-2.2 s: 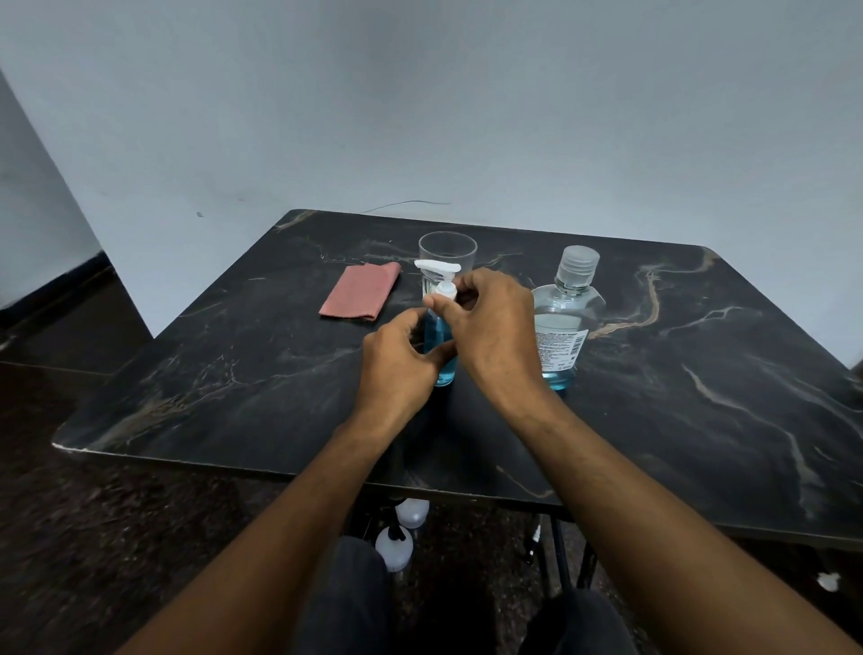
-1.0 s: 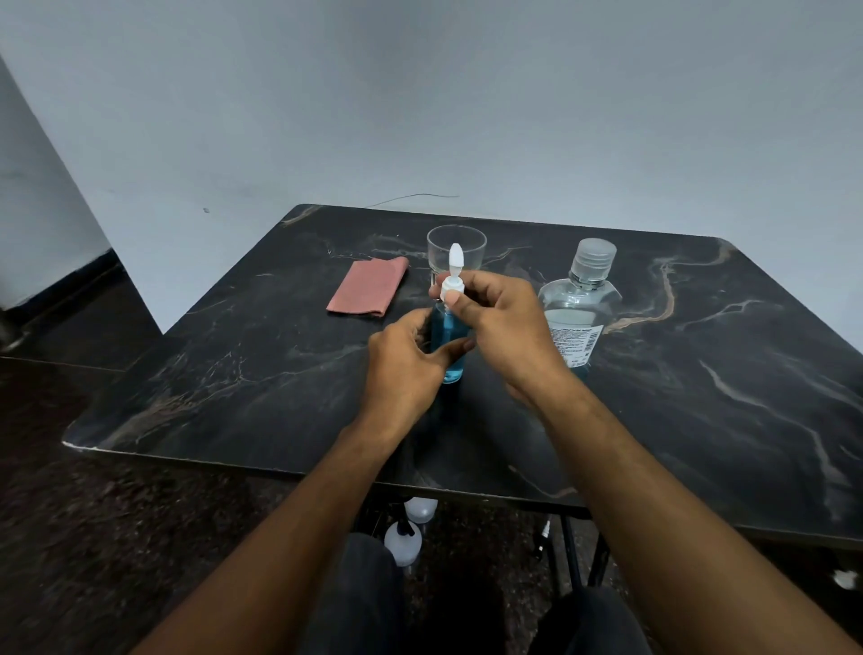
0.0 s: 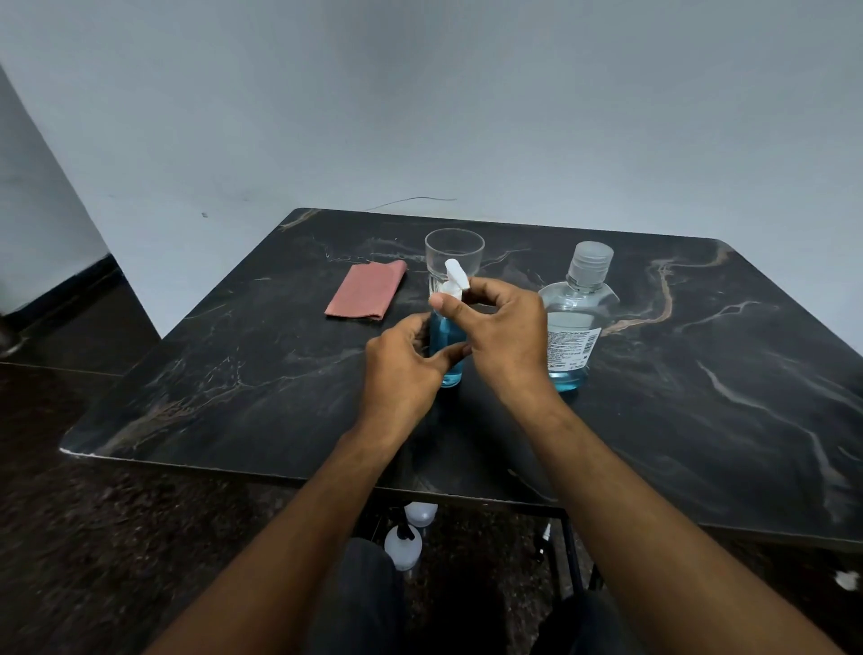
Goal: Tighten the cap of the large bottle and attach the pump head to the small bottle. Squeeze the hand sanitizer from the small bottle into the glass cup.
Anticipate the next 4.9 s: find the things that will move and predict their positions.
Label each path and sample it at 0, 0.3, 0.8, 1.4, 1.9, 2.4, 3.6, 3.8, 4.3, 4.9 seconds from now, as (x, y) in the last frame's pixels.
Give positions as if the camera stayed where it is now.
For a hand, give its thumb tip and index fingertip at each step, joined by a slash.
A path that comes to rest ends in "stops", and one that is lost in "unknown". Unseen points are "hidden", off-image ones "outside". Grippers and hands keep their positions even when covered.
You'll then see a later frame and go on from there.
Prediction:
large clear bottle with gray cap: (574, 324) (574, 324) (574, 324) (574, 324) (574, 324) (574, 324) (560, 263) (561, 263) (566, 253) (566, 253)
left hand: (467, 344)/(447, 320) (468, 344)/(447, 315) (466, 343)/(446, 318) (467, 345)/(454, 327) (461, 346)/(445, 322) (450, 345)/(430, 309) (522, 372)/(531, 340) (508, 371)/(515, 344) (411, 330)/(426, 336) (461, 290)/(420, 257)
right hand: (430, 295)/(444, 285) (436, 295)/(451, 270) (433, 294)/(449, 279) (437, 295)/(442, 293) (428, 297)/(446, 287) (531, 254)/(546, 233) (552, 270)/(571, 234) (552, 279)/(578, 226) (536, 295)/(547, 254) (418, 352)/(455, 293)

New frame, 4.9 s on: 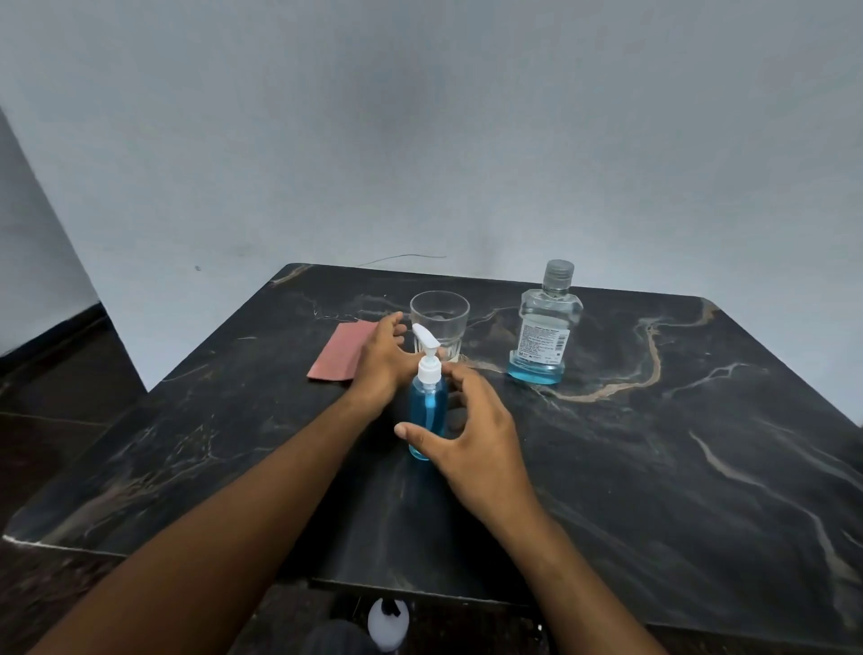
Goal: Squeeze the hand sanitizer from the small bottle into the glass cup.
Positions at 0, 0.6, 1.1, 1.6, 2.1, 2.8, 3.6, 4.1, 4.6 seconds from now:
small blue pump bottle: (429, 405) (447, 401) (517, 401) (524, 415) (515, 395) stops
clear glass cup: (440, 324) (438, 327) (438, 367) (436, 397) (430, 392) stops
left hand: (446, 353)/(405, 318) (457, 346)/(424, 318) (450, 392)/(428, 348) (451, 417)/(431, 372) (451, 424)/(428, 366) stops
right hand: (395, 427)/(435, 364) (430, 402)/(454, 351) (501, 395)/(523, 330) (492, 389)/(518, 310) (486, 399)/(483, 336) (490, 390)/(488, 333) (491, 393)/(482, 316) stops

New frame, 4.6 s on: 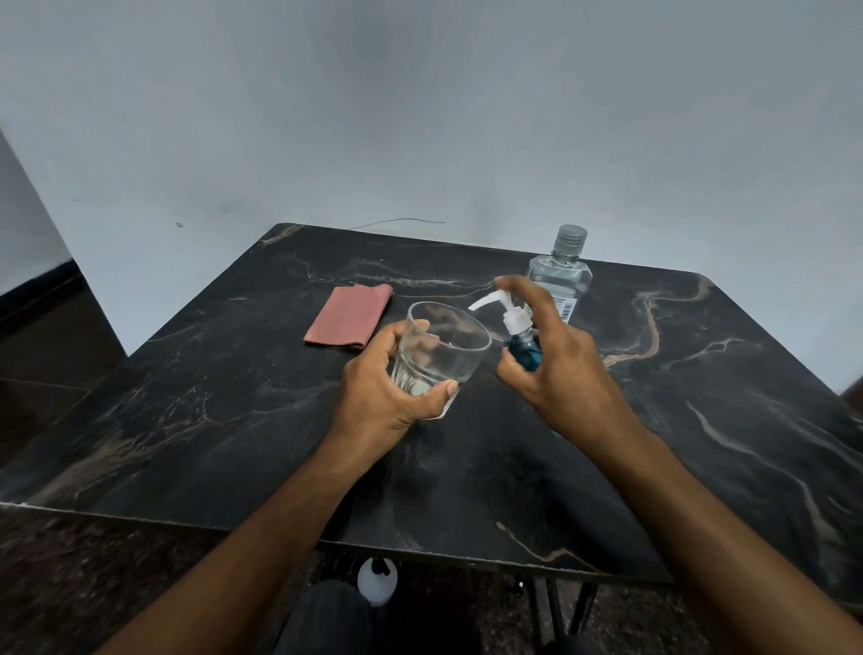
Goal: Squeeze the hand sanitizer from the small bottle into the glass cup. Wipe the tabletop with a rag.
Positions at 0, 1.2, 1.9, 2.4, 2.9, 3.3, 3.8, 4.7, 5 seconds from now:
small blue pump bottle: (527, 355) (528, 366) (530, 379) (513, 343) (479, 294) stops
clear glass cup: (437, 357) (425, 345) (426, 302) stops
folded pink rag: (348, 315) (348, 315) (348, 315) (348, 315) (348, 315) (348, 315) (338, 314) (379, 384) (394, 410)
left hand: (457, 386)/(432, 326) (447, 366)/(415, 322) (450, 320)/(407, 278) (443, 326)/(394, 274) (390, 346)/(367, 290) (370, 342)/(351, 292) (325, 357)/(307, 307) (304, 372)/(292, 334) (325, 389)/(318, 348)
right hand: (499, 356)/(495, 283) (496, 350)/(526, 265) (509, 360)/(540, 304) (488, 336)/(516, 289) (459, 290)/(488, 254) (462, 304)/(518, 239) (363, 344)/(344, 320) (361, 328)/(370, 328) (361, 423)/(347, 395)

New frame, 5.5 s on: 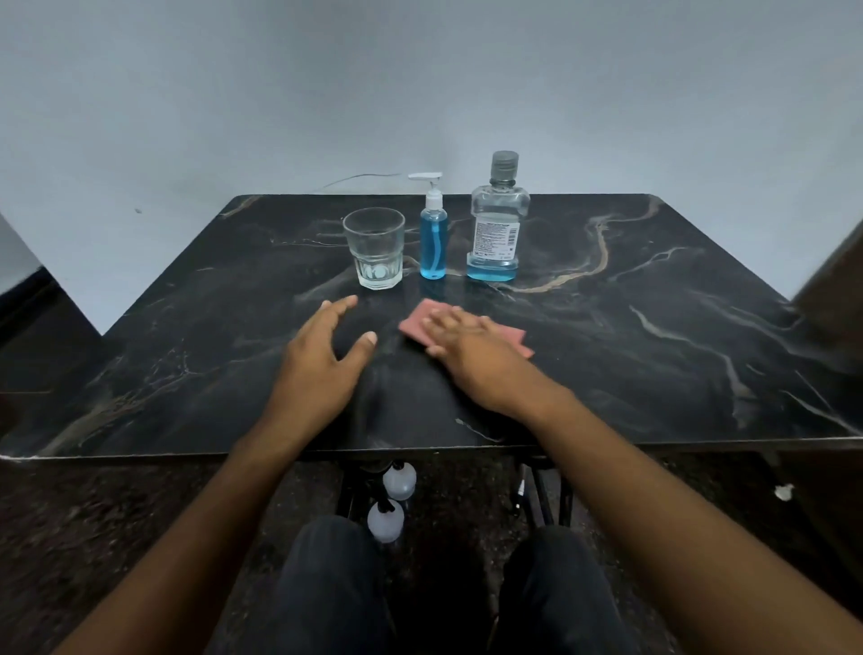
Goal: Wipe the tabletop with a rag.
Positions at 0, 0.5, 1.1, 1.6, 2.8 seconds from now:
folded pink rag: (462, 332) (438, 342) (439, 362) (394, 369) (244, 233)
left hand: (369, 334)/(355, 296) (387, 320)/(377, 291) (383, 327)/(372, 300) (333, 321)/(328, 293) (249, 308)/(221, 275)
right hand: (433, 346)/(425, 313) (396, 361)/(388, 321) (381, 383)/(367, 341) (346, 398)/(330, 350) (278, 230)/(269, 230)

